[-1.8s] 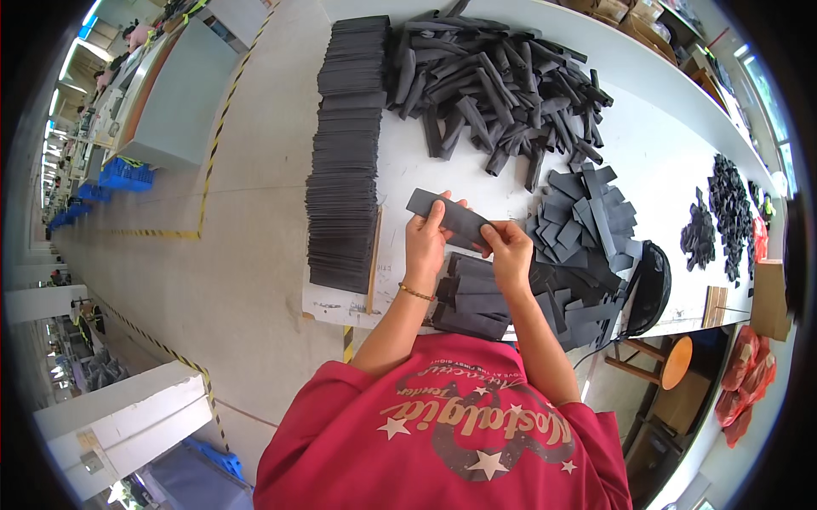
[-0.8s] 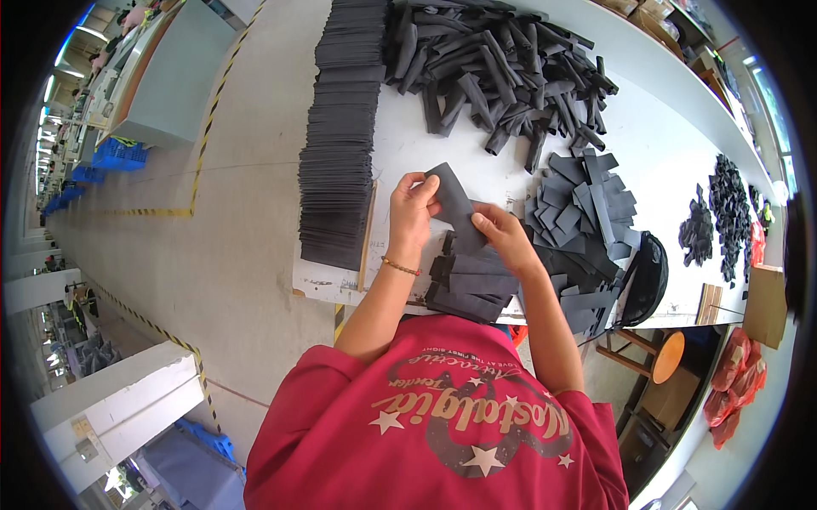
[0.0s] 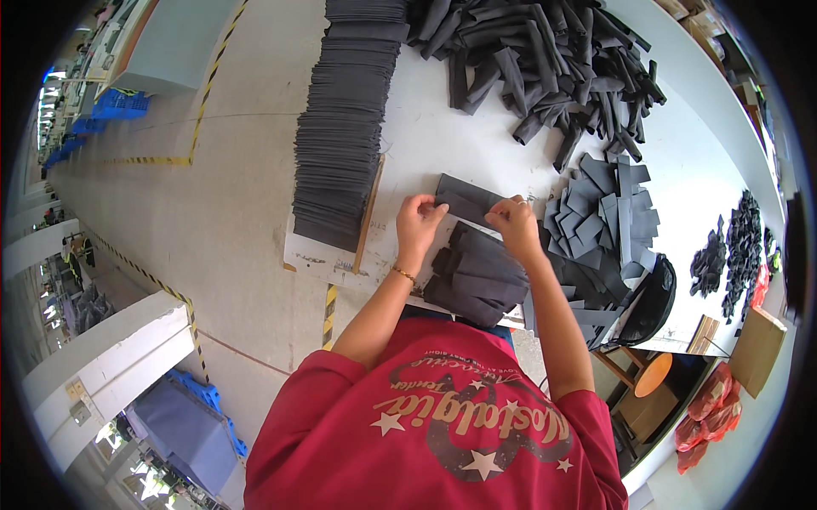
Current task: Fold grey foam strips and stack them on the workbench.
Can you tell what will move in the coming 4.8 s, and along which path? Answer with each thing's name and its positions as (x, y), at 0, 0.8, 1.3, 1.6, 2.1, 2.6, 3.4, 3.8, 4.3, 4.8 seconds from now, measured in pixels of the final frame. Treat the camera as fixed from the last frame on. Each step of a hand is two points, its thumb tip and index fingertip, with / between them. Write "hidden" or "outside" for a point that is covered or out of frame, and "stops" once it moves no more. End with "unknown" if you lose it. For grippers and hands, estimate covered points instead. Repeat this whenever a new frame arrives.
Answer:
dark grey foam sleeve: hidden hidden (483, 74) (472, 100) (500, 145) (503, 218) (478, 171) (485, 179) (491, 192) (470, 193)
grey insert strip: hidden hidden hidden (628, 217) (586, 219) (522, 234) (533, 239) (527, 238) (531, 228) (510, 241)
left hand: (446, 205)/(433, 198) (447, 177)/(423, 166) (487, 78)/(475, 73) (467, 93)/(465, 100) (502, 169)/(497, 152) (486, 182)/(504, 199) (474, 169)/(483, 165) (482, 180)/(489, 172) (496, 197)/(495, 178) (504, 196)/(524, 199)
right hand: (491, 215)/(498, 211) (554, 204)/(559, 199) (608, 238)/(614, 237) (617, 240)/(626, 239) (560, 218)/(587, 190) (527, 232)/(522, 204) (521, 256)/(544, 235) (521, 249)/(535, 233) (525, 238)/(539, 226) (503, 244)/(515, 229)

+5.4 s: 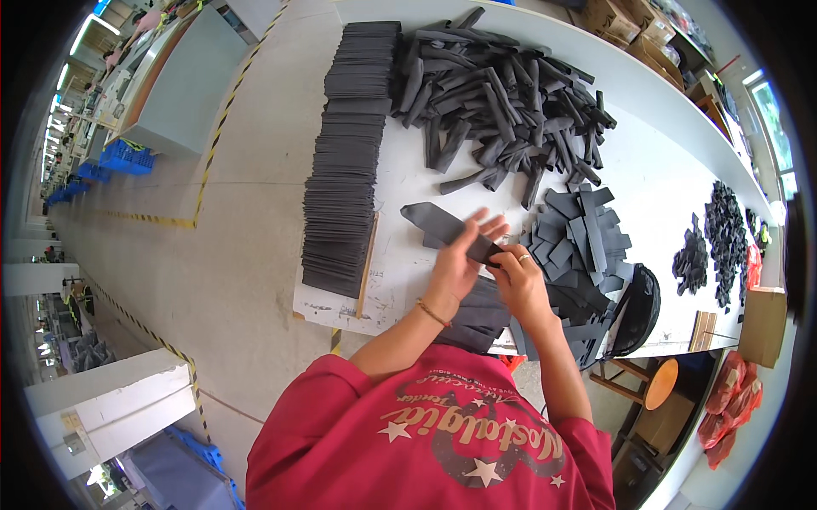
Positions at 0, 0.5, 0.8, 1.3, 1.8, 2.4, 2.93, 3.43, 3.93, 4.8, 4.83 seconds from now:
dark grey foam sleeve: (448, 228) (445, 218) (439, 220) (445, 224) (482, 240) (460, 254) (435, 236) stops
dark grey foam sleeve: (466, 181) (466, 181) (466, 181) (466, 181) (466, 181) (466, 181) (470, 177) (468, 182) (462, 210) (481, 220) (481, 217)
grey insert strip: hidden hidden hidden hidden hidden hidden (578, 237) (583, 240) (527, 250) (511, 252) (511, 250)
left hand: (469, 218)/(489, 217) (470, 210)/(488, 207) (466, 212)/(484, 207) (455, 207)/(477, 200) (442, 214)/(446, 222) (427, 251)/(423, 250) (447, 197)/(442, 192) (465, 186)/(458, 187) (456, 200)/(462, 206) (489, 223)/(477, 207) (491, 223)/(477, 206)
right hand: (493, 270)/(498, 260) (497, 255)/(499, 250) (494, 254)/(496, 249) (514, 245)/(512, 240) (509, 263)/(504, 251) (484, 259)/(487, 255) (541, 246)/(544, 246) (587, 257)/(589, 255) (523, 268)/(536, 260) (511, 259)/(517, 236) (509, 259)/(516, 233)

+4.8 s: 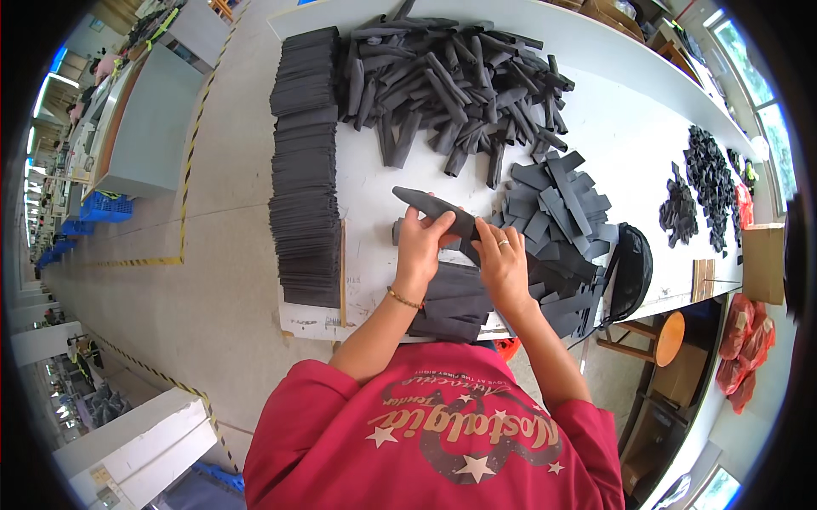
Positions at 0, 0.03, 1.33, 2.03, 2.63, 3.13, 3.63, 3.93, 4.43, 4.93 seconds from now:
dark grey foam sleeve: (437, 210) (436, 207) (417, 215) (411, 211) (418, 212) (417, 215) (415, 212) (420, 213) (419, 209) (444, 228)
left hand: (450, 211)/(436, 197) (451, 211)/(437, 196) (435, 200)/(453, 198) (408, 181)/(425, 188) (428, 195)/(446, 191) (424, 197)/(445, 192) (410, 191)/(433, 183) (409, 192)/(431, 183) (408, 189)/(430, 182) (423, 213)/(426, 213)
right hand: (479, 244)/(479, 219) (476, 243)/(478, 217) (466, 256)/(470, 241) (474, 252)/(477, 247) (468, 244)/(470, 240) (466, 243)/(467, 237) (461, 226)/(465, 230) (488, 212)/(479, 218) (456, 235)/(462, 224) (488, 235)/(483, 232)

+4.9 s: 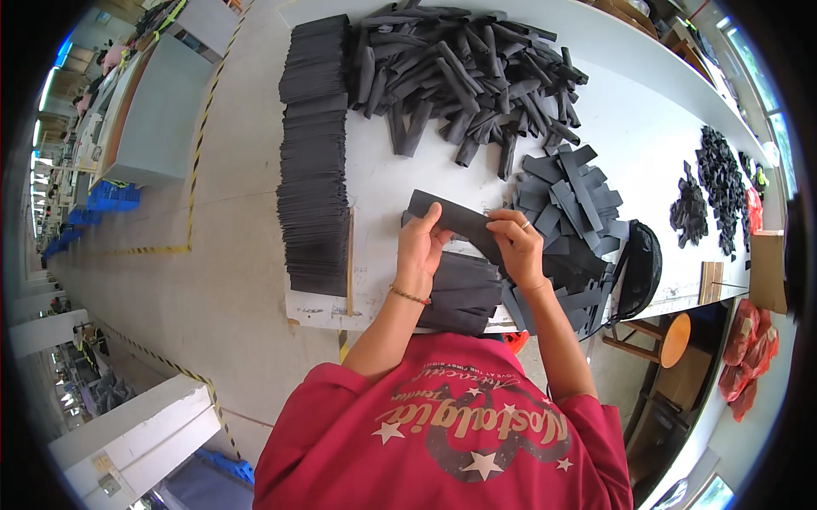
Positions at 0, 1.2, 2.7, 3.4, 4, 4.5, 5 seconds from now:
dark grey foam sleeve: (454, 218) (443, 216) (471, 243) (478, 275) (480, 260) hidden hidden
stack of grey foam strips: (461, 295) (461, 295) (461, 295) (460, 289) (457, 288) (461, 284) (482, 255)
left hand: (434, 203)/(437, 203) (445, 226)/(447, 233) (424, 280)/(414, 267) (441, 303)/(432, 291) (474, 300)/(466, 285) (470, 308)/(463, 298) (470, 309)/(465, 299)
right hand: (498, 227)/(494, 223) (478, 222)/(473, 222) (488, 266)/(486, 242) (492, 282)/(485, 259) (491, 271)/(486, 250) (478, 285)/(473, 235) (484, 284)/(478, 258)

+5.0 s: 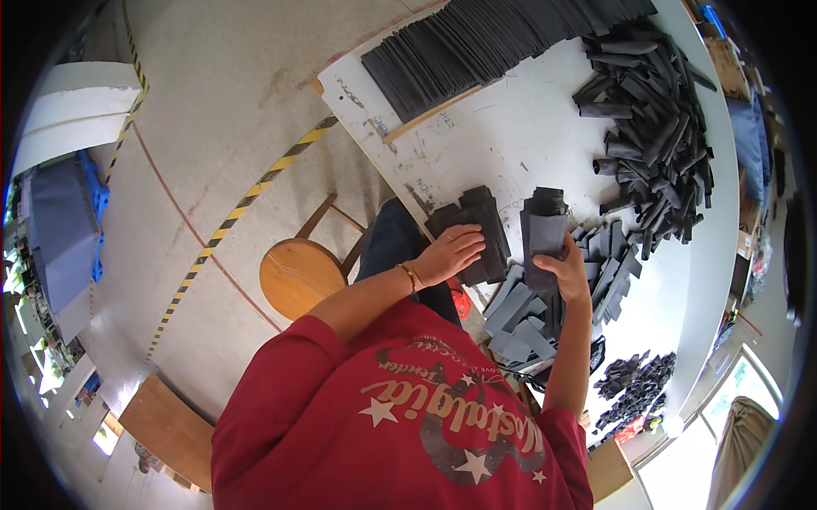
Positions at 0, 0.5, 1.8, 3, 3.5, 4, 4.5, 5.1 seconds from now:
stack of grey foam strips: (544, 237) (483, 240) (515, 254) (453, 232) (512, 158) (522, 163) (528, 171) (534, 180)
left hand: (476, 258)/(485, 247) (457, 253)/(430, 229) (451, 246)/(437, 238) (414, 209)/(455, 209) (489, 187)/(533, 123) (498, 183)/(539, 120) (494, 184)/(541, 129) (493, 187)/(538, 130)
right hand: (530, 260)/(538, 235) (490, 278)/(500, 248) (502, 288)/(510, 243) (455, 281)/(496, 225) (514, 193)/(535, 139) (527, 147)/(549, 141) (565, 133)/(595, 129) (530, 118)/(558, 111)

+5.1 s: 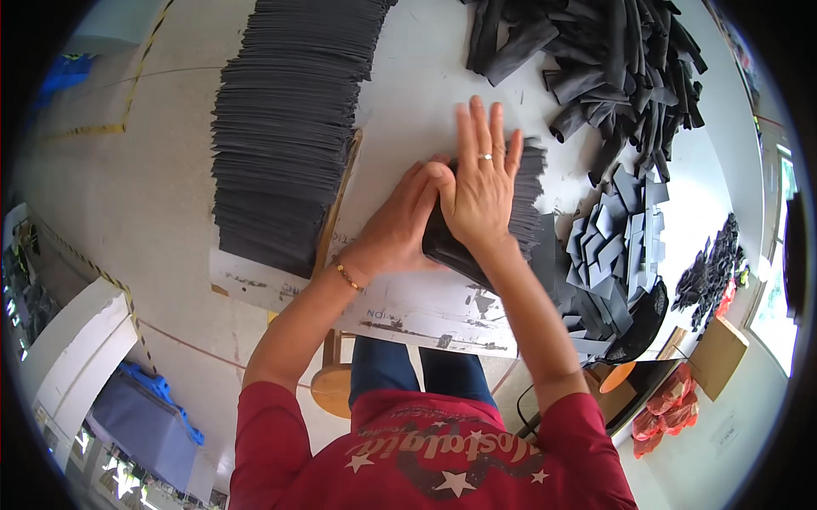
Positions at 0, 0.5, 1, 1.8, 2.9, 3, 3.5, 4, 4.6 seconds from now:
stack of grey foam strips: (485, 217) (464, 224) (497, 226) (480, 223) (451, 212) (460, 205) (484, 205) (475, 224) (467, 224)
left hand: (445, 256)/(446, 160) (450, 255)/(452, 159) (480, 290)/(472, 155) (473, 269)/(457, 162) (459, 253)/(448, 204) (464, 260)/(441, 196) (466, 248)/(484, 166) (450, 240)/(481, 194) (446, 238)/(472, 193)
right hand: (423, 160)/(454, 108) (471, 270)/(496, 181) (474, 276)/(499, 179) (487, 337)/(506, 114) (452, 285)/(492, 184) (467, 266)/(505, 179) (481, 244)/(518, 173) (477, 253)/(493, 193) (471, 248)/(494, 190)

